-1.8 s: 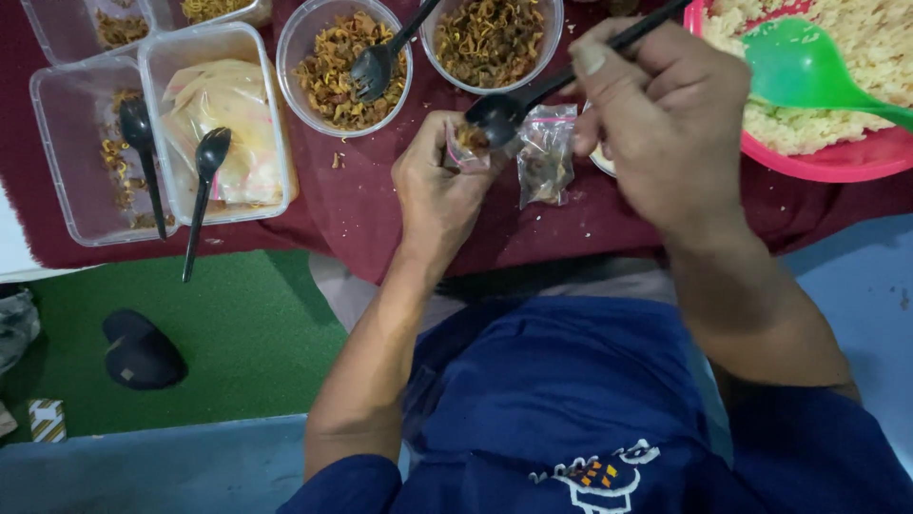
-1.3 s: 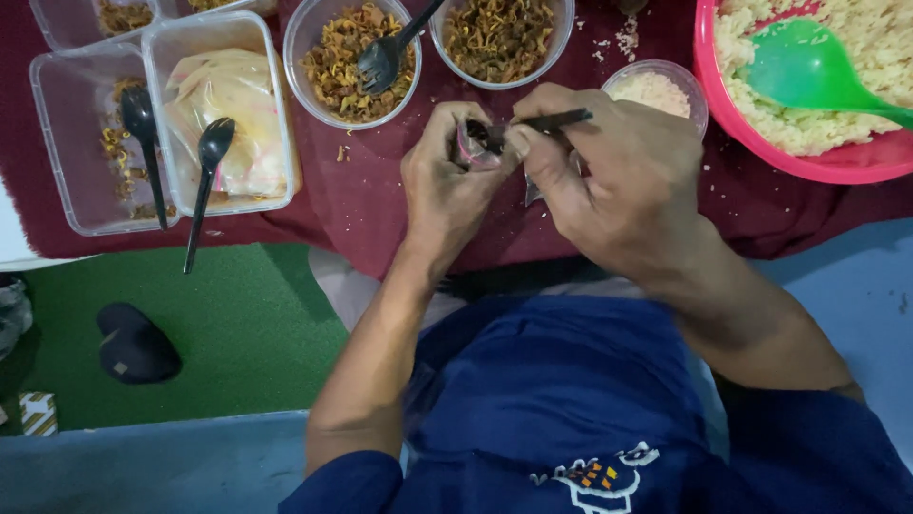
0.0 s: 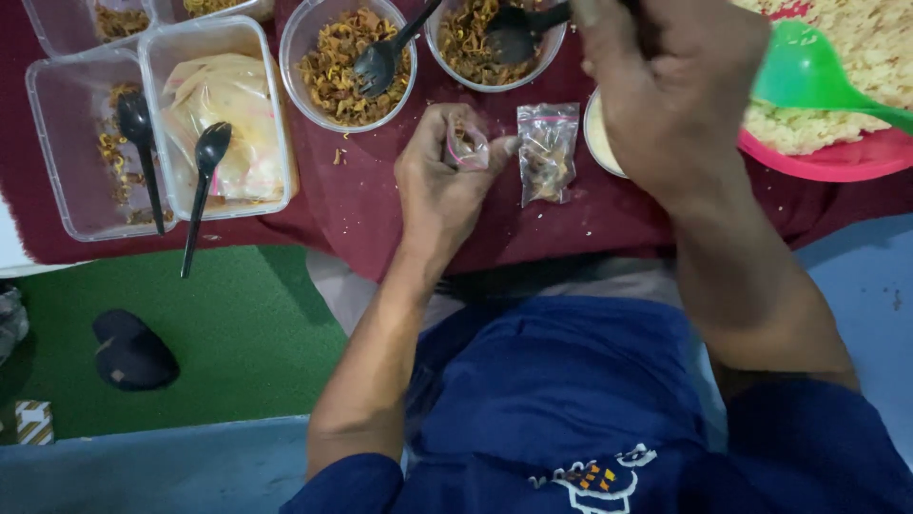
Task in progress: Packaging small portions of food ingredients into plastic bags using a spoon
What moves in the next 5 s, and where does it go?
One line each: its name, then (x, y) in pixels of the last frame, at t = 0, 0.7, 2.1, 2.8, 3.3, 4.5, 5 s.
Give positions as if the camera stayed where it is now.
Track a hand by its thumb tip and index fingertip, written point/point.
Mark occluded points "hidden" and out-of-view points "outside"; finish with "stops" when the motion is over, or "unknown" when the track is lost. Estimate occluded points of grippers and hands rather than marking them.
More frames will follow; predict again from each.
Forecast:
black plastic spork: (542, 20) (502, 27) (543, 11) (544, 84) (520, 129) (524, 28) (524, 20)
left hand: (515, 138)/(477, 141) (506, 134)/(468, 133) (512, 136)/(480, 132) (517, 141)/(478, 129) (508, 143)/(480, 130) (520, 147)/(480, 139) (491, 159)/(481, 138)
right hand: outside/(604, 60) (518, 4)/(521, 20) outside (578, 36)/(569, 59) (506, 135)/(505, 127) outside/(581, 20) (475, 182)/(483, 147)

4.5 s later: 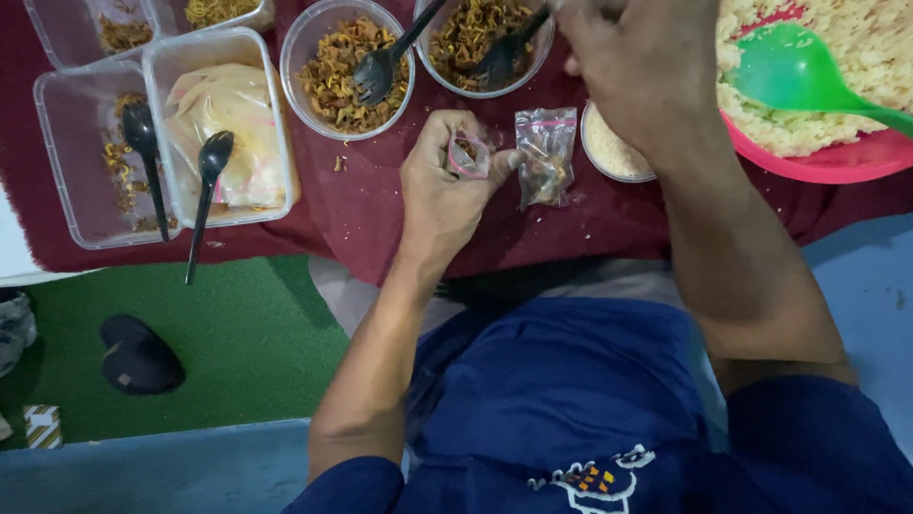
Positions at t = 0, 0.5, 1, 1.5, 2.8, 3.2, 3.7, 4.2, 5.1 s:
small clear zip bag with pink seal: (468, 156) (468, 156) (484, 154) (511, 163) (509, 191) (513, 193) (504, 182) (506, 183) (506, 168)
left hand: (519, 153)/(480, 145) (491, 165)/(481, 145) (526, 180)/(500, 118) (527, 188)/(517, 129) (497, 176)/(499, 178) (502, 179)/(506, 181) (479, 165)/(487, 165) (504, 181)/(500, 176) (498, 163)/(485, 137)
right hand: outside/(578, 27) (475, 188)/(482, 154) (508, 159)/(498, 157) (561, 159)/(540, 150) (513, 211)/(538, 211) (513, 209)/(542, 210) (504, 201)/(519, 141) (510, 195)/(523, 131) (521, 228)/(530, 194)

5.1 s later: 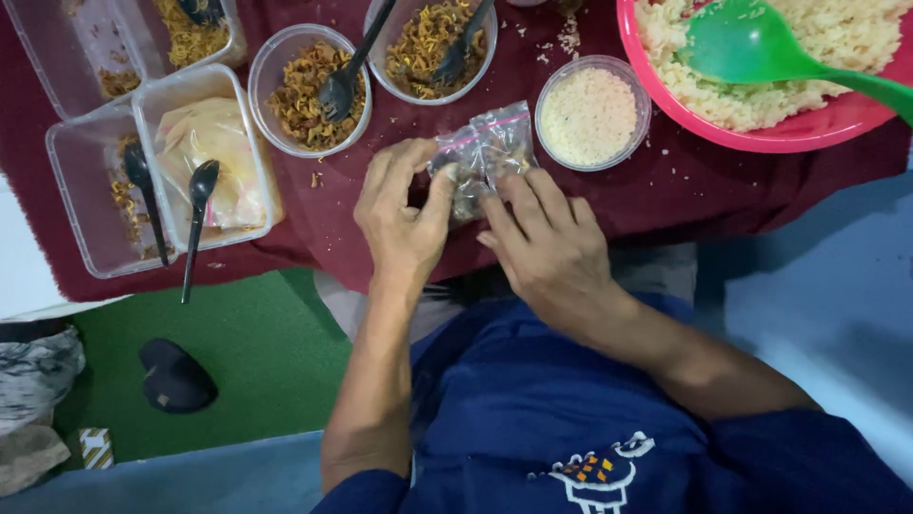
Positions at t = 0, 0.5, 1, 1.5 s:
left hand: (456, 168)/(438, 144) (465, 168)/(455, 153) (465, 170)/(457, 158) (457, 176)/(455, 163)
right hand: (476, 228)/(483, 194) (489, 238)/(503, 200) (608, 184)/(619, 161) (616, 190)/(635, 163)

